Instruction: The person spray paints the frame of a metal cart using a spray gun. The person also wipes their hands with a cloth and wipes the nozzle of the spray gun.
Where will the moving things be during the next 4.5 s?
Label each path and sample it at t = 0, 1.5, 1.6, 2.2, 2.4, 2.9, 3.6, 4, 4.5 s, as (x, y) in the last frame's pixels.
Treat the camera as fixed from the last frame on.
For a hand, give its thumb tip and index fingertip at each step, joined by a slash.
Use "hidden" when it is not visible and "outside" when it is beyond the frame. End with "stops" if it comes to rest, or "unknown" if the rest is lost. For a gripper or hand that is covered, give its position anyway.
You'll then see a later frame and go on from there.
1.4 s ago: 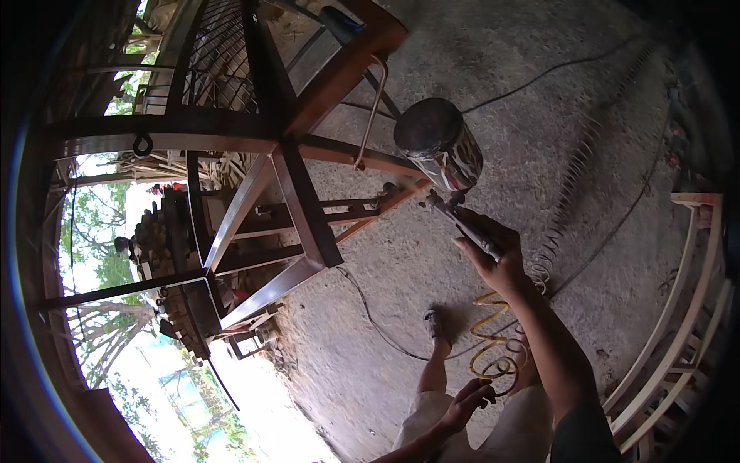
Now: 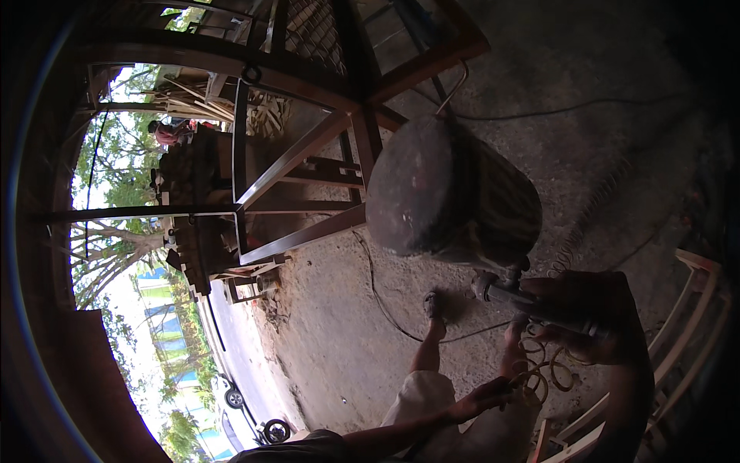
spray gun with paint cup: (480, 226) (367, 78) (357, 82) (374, 310) (315, 290) (235, 279) (220, 273) (266, 283) (259, 218)
yellow coiled air hose: (536, 368) (512, 367) (509, 370) (452, 407) (441, 405) (401, 394) (365, 384) (375, 401) (371, 376)
left hand: (506, 399)/(519, 385) (472, 410)/(489, 393) (468, 410)/(485, 392) (420, 422)/(435, 409) (411, 420)/(427, 408) (379, 411)/(395, 398) (348, 399)/(360, 389) (353, 409)/(368, 398) (348, 400)/(361, 389)
right hand: (523, 337)/(521, 280) (402, 202)/(427, 161) (386, 207)/(415, 166) (381, 391)/(392, 363) (338, 366)/(342, 338) (256, 328)/(254, 306) (234, 312)/(236, 295) (279, 326)/(295, 331) (281, 262)/(299, 253)

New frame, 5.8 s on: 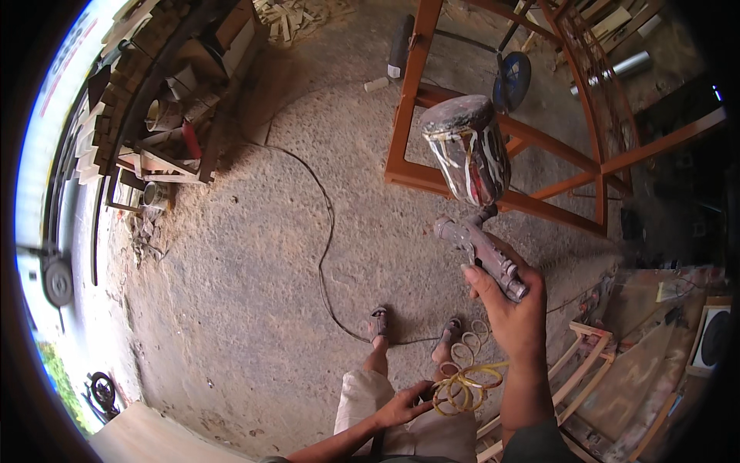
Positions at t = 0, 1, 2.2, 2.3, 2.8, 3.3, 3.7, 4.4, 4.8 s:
spray gun with paint cup: (478, 192) (540, 370) (704, 322) (708, 313) (716, 254) (703, 180) (700, 142) (668, 77) (660, 71)
yellow coiled air hose: (460, 382) (443, 414) (593, 350) (599, 341) (622, 285) (639, 237) (652, 199) (651, 145) (653, 138)
left hand: (435, 404)/(437, 387) (431, 398)/(434, 387) (593, 334)/(592, 327) (601, 320)/(598, 314) (620, 270)/(615, 259) (639, 225)/(632, 219) (651, 185)/(638, 183) (648, 142)/(645, 146) (650, 137)/(648, 142)
right hand: (469, 266)/(473, 236) (503, 434)/(525, 405) (688, 348)/(691, 334) (695, 336)/(696, 323) (713, 272)/(708, 264) (705, 200)/(699, 197) (703, 159)/(697, 156) (675, 93)/(668, 91) (667, 87)/(663, 85)

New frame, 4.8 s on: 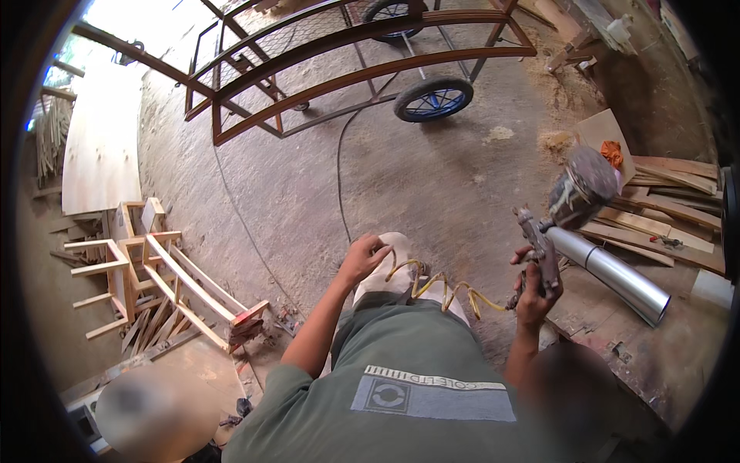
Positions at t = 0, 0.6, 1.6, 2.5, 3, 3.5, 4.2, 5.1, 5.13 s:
spray gun with paint cup: (562, 213) (556, 101) (494, 69) (504, 16) (472, 12) (434, 18) (280, 58) (360, 70) (369, 70)
yellow coiled air hose: (416, 278) (439, 185) hidden (452, 164) (448, 171) (433, 169) (353, 198) (371, 199) (374, 199)
left hand: (390, 248)/(382, 249) (403, 145)/(388, 128) (508, 70)/(491, 16) (444, 168)/(428, 178) (440, 172)/(440, 178) (424, 182)/(425, 187) (360, 220)/(363, 221) (369, 216)/(372, 217) (373, 213)/(376, 215)
right hand: (533, 257)/(532, 243) (534, 140)/(535, 127) (497, 118)/(483, 91) (493, 32)/(495, 34) (466, 33)/(466, 32) (426, 42)/(429, 39) (278, 83)/(282, 78) (363, 105)/(360, 91) (375, 107)/(372, 92)

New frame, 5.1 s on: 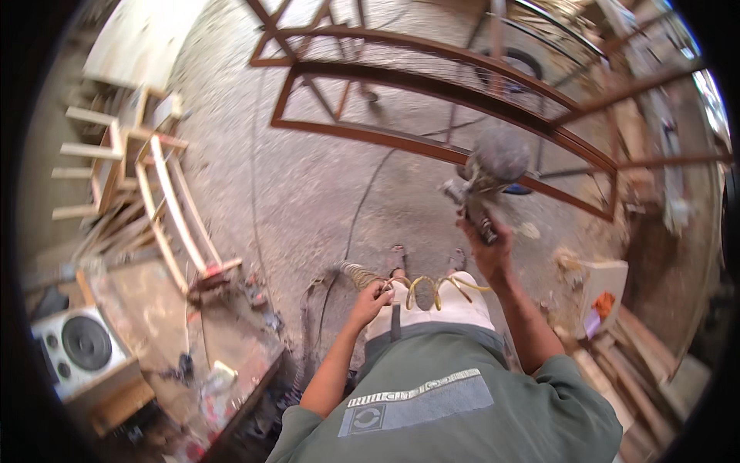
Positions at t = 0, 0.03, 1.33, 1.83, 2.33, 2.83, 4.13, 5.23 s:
spray gun with paint cup: (486, 183) (493, 190) (334, 59) (358, 119) (435, 173) (431, 169) (459, 196) (593, 317)
yellow coiled air hose: (409, 292) (412, 293) (371, 265) (366, 280) (398, 281) (371, 248) (371, 248) (447, 280)
left hand: (395, 292)/(395, 291) (400, 292)/(400, 291) (388, 294)/(391, 295) (388, 298)/(383, 294) (396, 287)/(392, 282) (224, 130)/(250, 126) (306, 192)/(305, 198) (438, 258)/(430, 237)
right hand: (465, 225)/(471, 204) (475, 236)/(480, 216) (333, 92)/(334, 83) (370, 166)/(360, 143) (439, 228)/(432, 197) (416, 224)/(416, 194) (415, 237)/(436, 206) (569, 313)/(574, 310)

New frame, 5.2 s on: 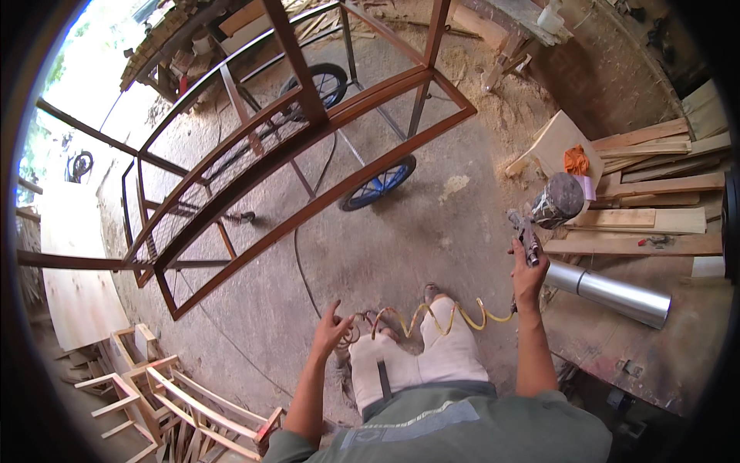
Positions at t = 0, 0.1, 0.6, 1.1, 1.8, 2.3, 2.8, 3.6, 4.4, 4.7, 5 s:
spray gun with paint cup: (546, 218) (540, 207) (486, 171) (439, 159) (436, 154) (446, 144) (481, 139) (457, 144) (432, 146) (428, 143) (425, 142)
yellow coiled air hose: (382, 322) (387, 309) (390, 256) (397, 235) (412, 229) (410, 224) (400, 223) (401, 227) (407, 237) (398, 242) (393, 249)
left hand: (352, 315)/(338, 301) (356, 310)/(339, 296) (372, 258)/(361, 246) (382, 244)/(372, 232) (404, 236)/(394, 226) (401, 238)/(389, 227) (395, 243)/(384, 231) (394, 246)/(382, 235) (395, 252)/(385, 238) (389, 256)/(379, 242) (387, 259)/(379, 244)
right hand: (514, 243)/(519, 234) (512, 231)/(516, 223) (469, 189)/(472, 181) (432, 173)/(434, 168) (432, 168)/(433, 163) (439, 160)/(441, 153) (463, 150)/(466, 142) (441, 158)/(445, 151) (422, 161)/(426, 156) (415, 158)/(422, 153) (414, 156)/(421, 150)

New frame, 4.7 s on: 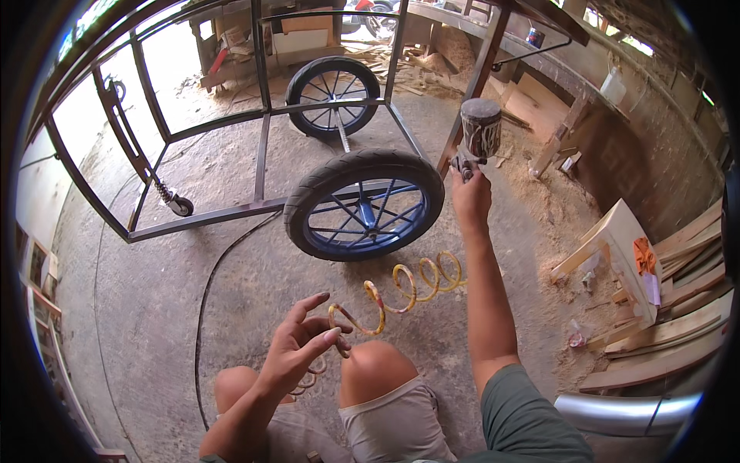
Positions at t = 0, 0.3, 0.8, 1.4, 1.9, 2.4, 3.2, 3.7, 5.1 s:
spray gun with paint cup: (479, 146) (473, 149) (512, 93) (545, 74) (513, 98) (554, 68) (624, 117) (612, 111) (566, 98)
yellow coiled air hose: (372, 306) (363, 311) (356, 301) (347, 273) (344, 285) (350, 274) (367, 284) (376, 288) (373, 281)
right hand: (452, 169)/(463, 167) (449, 171)/(461, 168) (478, 116)/(488, 113) (495, 83)/(505, 81) (471, 112)/(480, 109) (504, 77)/(512, 77) (574, 118)/(573, 122) (568, 125)/(567, 126) (520, 104)/(529, 106)

